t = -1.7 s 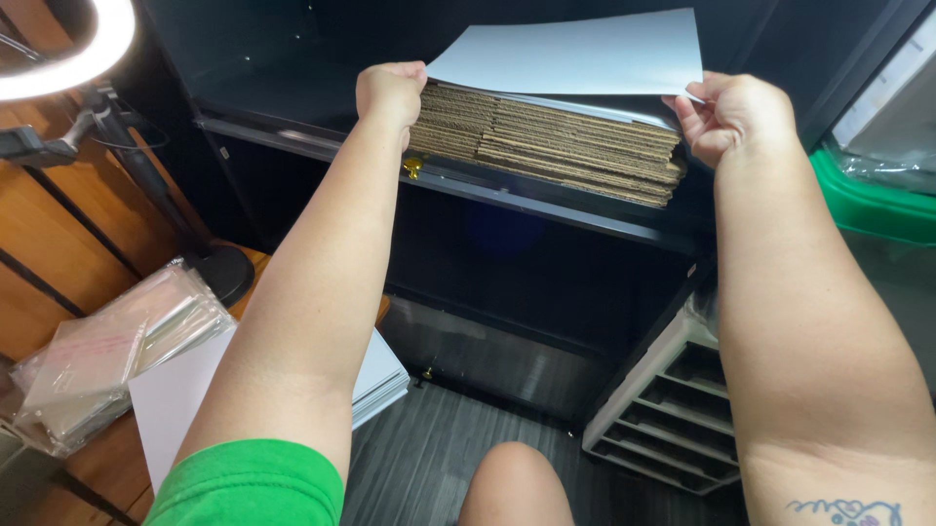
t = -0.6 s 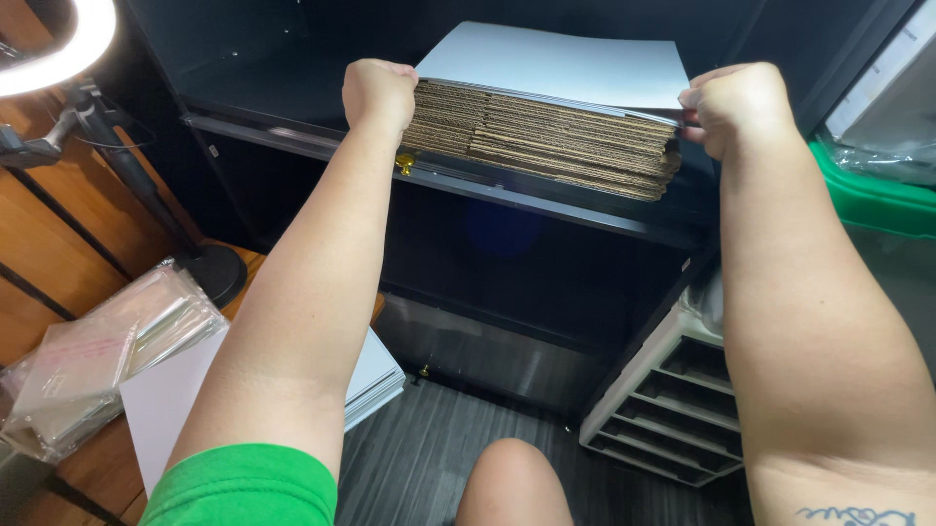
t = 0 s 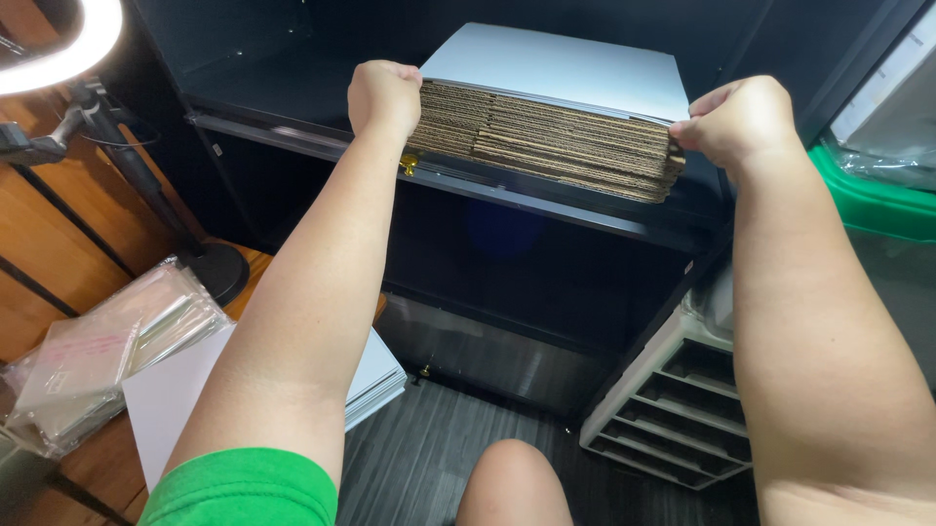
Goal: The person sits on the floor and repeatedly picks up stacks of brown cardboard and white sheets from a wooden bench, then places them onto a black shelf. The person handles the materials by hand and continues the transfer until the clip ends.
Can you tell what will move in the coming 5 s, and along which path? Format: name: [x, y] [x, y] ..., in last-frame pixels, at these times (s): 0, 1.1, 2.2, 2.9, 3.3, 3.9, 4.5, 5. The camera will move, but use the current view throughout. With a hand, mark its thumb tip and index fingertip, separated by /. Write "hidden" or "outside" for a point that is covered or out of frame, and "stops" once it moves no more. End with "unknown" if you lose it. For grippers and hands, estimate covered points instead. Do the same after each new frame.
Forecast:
glossy white sheet: [559, 70] [470, 80] stops
glossy white sheet: [181, 389] [181, 389] [181, 389] [181, 389] [181, 389] [181, 411] [170, 414] [150, 422]
left hand: [412, 81]/[421, 75] [164, 418]/[156, 407] [160, 467]/[137, 460] [156, 463]/[130, 455] [150, 466]/[129, 455] [150, 464]/[128, 454] [145, 466]/[109, 449] [154, 464]/[115, 447]
right hand: [668, 134]/[689, 119] [384, 328]/[380, 321] [311, 381]/[324, 360] [308, 381]/[321, 361] [309, 381]/[322, 362] [311, 380]/[323, 362] [331, 378]/[327, 372] [246, 464]/[242, 461]

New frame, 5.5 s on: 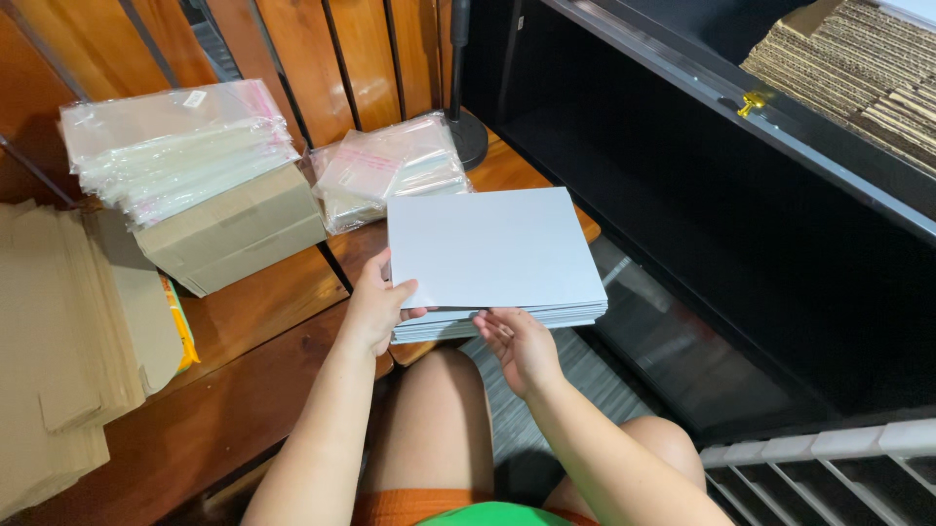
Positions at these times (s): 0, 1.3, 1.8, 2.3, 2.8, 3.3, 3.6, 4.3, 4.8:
glossy white sheet: [490, 247] [495, 245] [508, 231] stops
left hand: [421, 279]/[390, 251] [417, 282]/[392, 252] [427, 252]/[411, 232] [431, 256]/[409, 238] [431, 257]/[410, 238] [432, 258]/[411, 237] [432, 258]/[411, 237] [435, 257]/[410, 237] [422, 254]/[403, 233]
right hand: [495, 310]/[491, 311] [594, 274]/[600, 271] [602, 268]/[608, 262] [599, 271]/[605, 269] [600, 272]/[606, 266] [600, 272]/[605, 267] [600, 272]/[604, 266] [596, 271]/[600, 262] [605, 271]/[607, 253]

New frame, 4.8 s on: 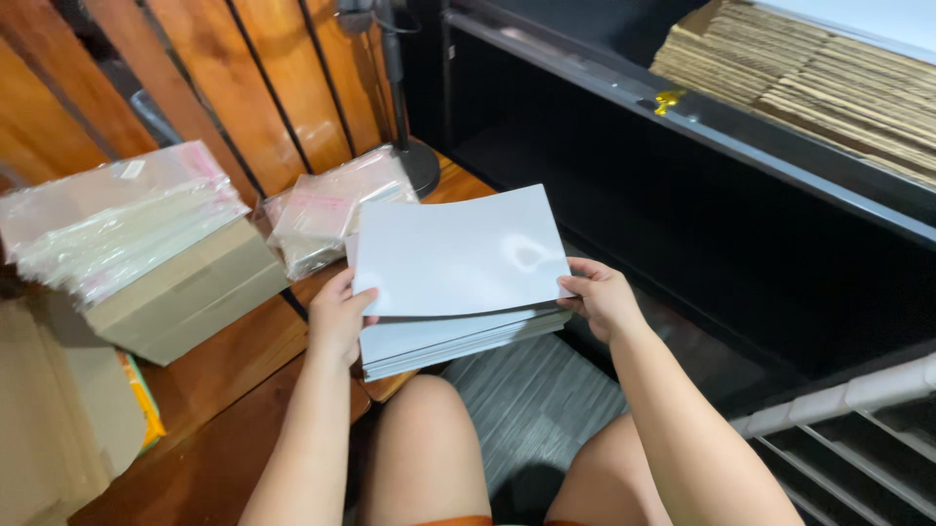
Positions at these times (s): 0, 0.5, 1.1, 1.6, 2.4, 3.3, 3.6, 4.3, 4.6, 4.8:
glossy white sheet: [461, 256] [519, 157] outside outside outside outside outside outside stops
left hand: [378, 290]/[358, 272] [381, 195]/[357, 153] [659, 19]/outside outside outside outside/[742, 1] outside/[735, 1] [720, 33]/[709, 1] [583, 184]/[569, 157] [452, 243]/[442, 231]
right hand: [560, 279]/[561, 261] [681, 201]/[683, 169] outside outside outside outside outside outside [899, 138]/[897, 122] [715, 196]/[713, 185]

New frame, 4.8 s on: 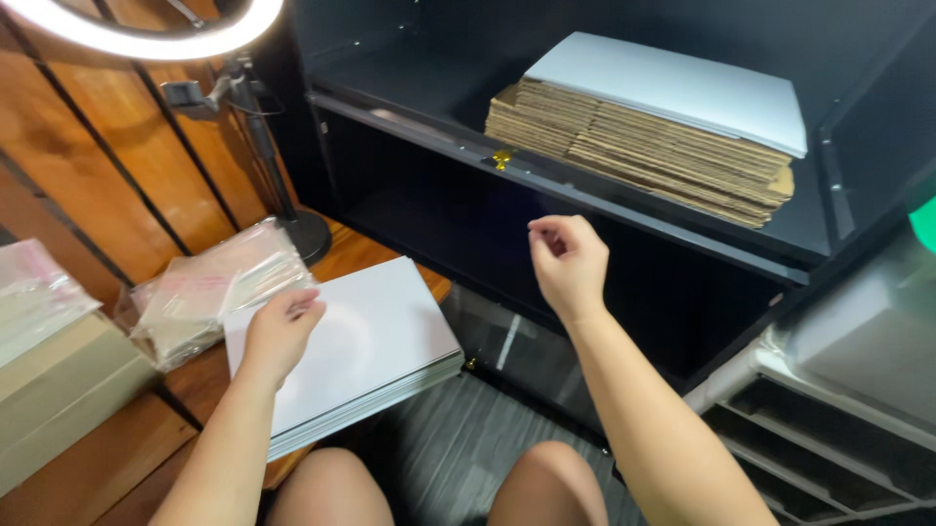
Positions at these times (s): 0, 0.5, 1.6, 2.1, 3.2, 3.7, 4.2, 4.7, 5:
left hand: [323, 305]/[314, 294] [278, 389]/[232, 369] [275, 393]/[220, 380] [276, 391]/[227, 379] [274, 393]/[229, 378] [269, 395]/[229, 379] [258, 431]/[226, 379] [273, 440]/[236, 392] [270, 438]/[235, 394]
right hand: [538, 234]/[531, 225] [408, 336]/[405, 331] [400, 342]/[406, 340] stops

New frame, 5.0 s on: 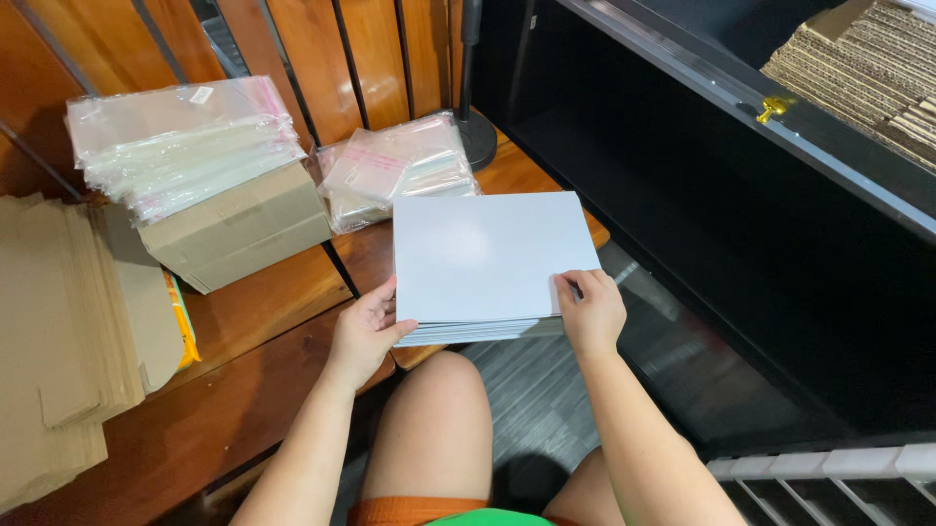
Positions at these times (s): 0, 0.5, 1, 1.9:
left hand: [420, 327]/[397, 276] [416, 327]/[397, 278] [422, 306]/[402, 284] [428, 278]/[406, 266]
right hand: [557, 281]/[564, 280] [558, 281]/[564, 280] [547, 287]/[554, 286] [494, 297]/[491, 301]

